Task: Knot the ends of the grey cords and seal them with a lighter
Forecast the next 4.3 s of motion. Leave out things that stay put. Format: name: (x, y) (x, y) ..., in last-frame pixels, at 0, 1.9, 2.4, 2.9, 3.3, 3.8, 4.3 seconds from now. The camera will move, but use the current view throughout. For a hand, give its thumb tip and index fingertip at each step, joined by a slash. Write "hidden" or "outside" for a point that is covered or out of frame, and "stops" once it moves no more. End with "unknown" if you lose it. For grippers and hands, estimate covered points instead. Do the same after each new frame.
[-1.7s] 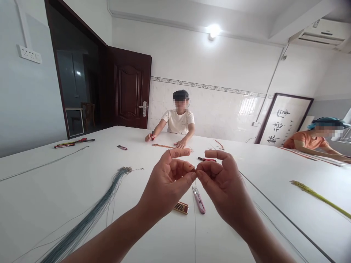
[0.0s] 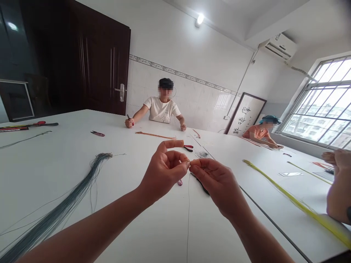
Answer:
thin grey cord with hook: (189, 212) hidden (233, 194) hidden hidden hidden hidden

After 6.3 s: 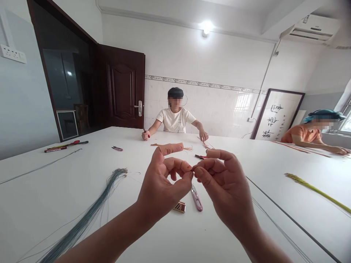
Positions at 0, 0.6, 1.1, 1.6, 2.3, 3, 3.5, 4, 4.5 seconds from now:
gold and dark patterned lighter: (179, 207) (179, 207) (179, 207) (179, 207) (179, 207) (179, 207) (169, 201) (207, 170) (218, 171)
thin grey cord with hook: (193, 170) (191, 169) (196, 176) (196, 171) (198, 178) (192, 167) (183, 157) (185, 160) (197, 176)
left hand: (193, 173)/(180, 151) (191, 169)/(176, 150) (191, 179)/(185, 153) (195, 170)/(183, 152) (200, 176)/(186, 156) (191, 169)/(180, 150) (181, 162)/(172, 145) (184, 162)/(173, 147) (198, 176)/(187, 157)
right hand: (200, 170)/(206, 157) (198, 175)/(205, 159) (202, 179)/(206, 165) (204, 179)/(204, 167) (205, 182)/(206, 171) (203, 170)/(201, 162) (175, 209)/(168, 203) (201, 164)/(196, 163) (201, 170)/(203, 167)

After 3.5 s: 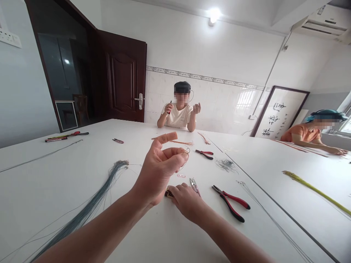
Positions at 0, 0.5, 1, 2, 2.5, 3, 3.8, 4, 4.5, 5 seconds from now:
gold and dark patterned lighter: (171, 194) (214, 164) (226, 165) (210, 178) (205, 180) (201, 181) (186, 240) (186, 240) stops
thin grey cord with hook: (188, 151) (190, 154) (201, 170) (193, 158) (191, 157) (190, 157) (175, 214) (175, 216) (172, 221) (170, 227)
left hand: (186, 156)/(176, 138) (189, 156)/(178, 141) (203, 170)/(191, 151) (193, 160)/(181, 143) (191, 160)/(179, 142) (189, 161)/(180, 143) (174, 217)/(170, 199) (174, 215)/(170, 199) (172, 222)/(167, 205) (172, 225)/(168, 212)
right hand: (175, 201)/(168, 196) (205, 158)/(199, 158) (205, 164)/(207, 161) (216, 157)/(197, 177) (207, 159)/(197, 186) (205, 162)/(193, 187) (191, 211)/(172, 245) (188, 209)/(172, 243) (184, 211)/(174, 239) (187, 211)/(174, 242)

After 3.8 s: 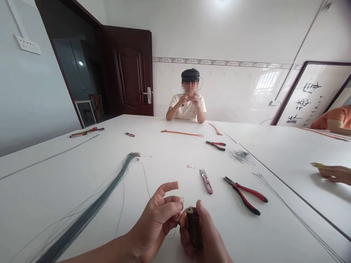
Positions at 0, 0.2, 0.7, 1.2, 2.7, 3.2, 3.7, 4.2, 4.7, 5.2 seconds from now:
gold and dark patterned lighter: (194, 226) (193, 227) (191, 227) (191, 228) hidden hidden (197, 221) (198, 222) (195, 219) (197, 222)
thin grey cord with hook: (182, 202) (182, 204) (179, 208) (178, 213) hidden hidden (178, 213) (181, 216) (181, 211) (178, 191)
left hand: (181, 205)/(178, 188) (181, 203)/(178, 188) (179, 210)/(175, 193) (179, 212)/(176, 200) unknown

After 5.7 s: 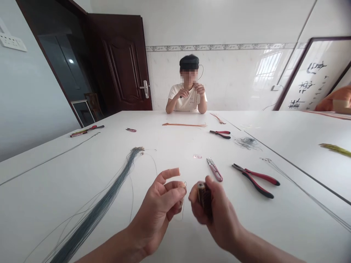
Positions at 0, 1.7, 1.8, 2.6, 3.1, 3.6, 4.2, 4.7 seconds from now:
gold and dark patterned lighter: (205, 199) (197, 206) (197, 207) (198, 206) (197, 207) stops
thin grey cord with hook: (185, 188) (184, 193) (185, 194) (189, 196) stops
left hand: (185, 188)/(179, 174) (185, 193)/(179, 181) (186, 194)/(179, 181) (188, 196)/(183, 183) (187, 198)/(181, 182) stops
right hand: (204, 176)/(194, 203) (194, 182)/(188, 207) (195, 182)/(188, 211) (194, 188)/(192, 216) (194, 189)/(193, 217) (193, 189)/(193, 217) (194, 192)/(195, 217) (193, 192)/(199, 217)

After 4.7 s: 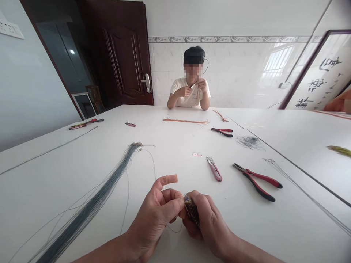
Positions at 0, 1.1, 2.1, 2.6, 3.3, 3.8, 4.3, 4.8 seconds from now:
gold and dark patterned lighter: (191, 210) (195, 192) (195, 198) stops
thin grey cord with hook: (184, 199) (180, 195) (185, 206) (184, 205) (187, 211) (190, 217) (189, 216) (190, 219)
left hand: (182, 199)/(176, 180) (184, 195)/(172, 175) (184, 203)/(180, 182) (184, 204)/(177, 181) (191, 206)/(181, 185) (192, 215)/(186, 191) (191, 209)/(184, 186) (195, 213)/(186, 190)
right hand: (189, 193)/(193, 220) (187, 198)/(188, 194) (196, 204)/(189, 195) (197, 209)/(188, 198) (198, 216)/(188, 203) (200, 226)/(185, 216) (198, 217)/(188, 207) (202, 223)/(190, 214)

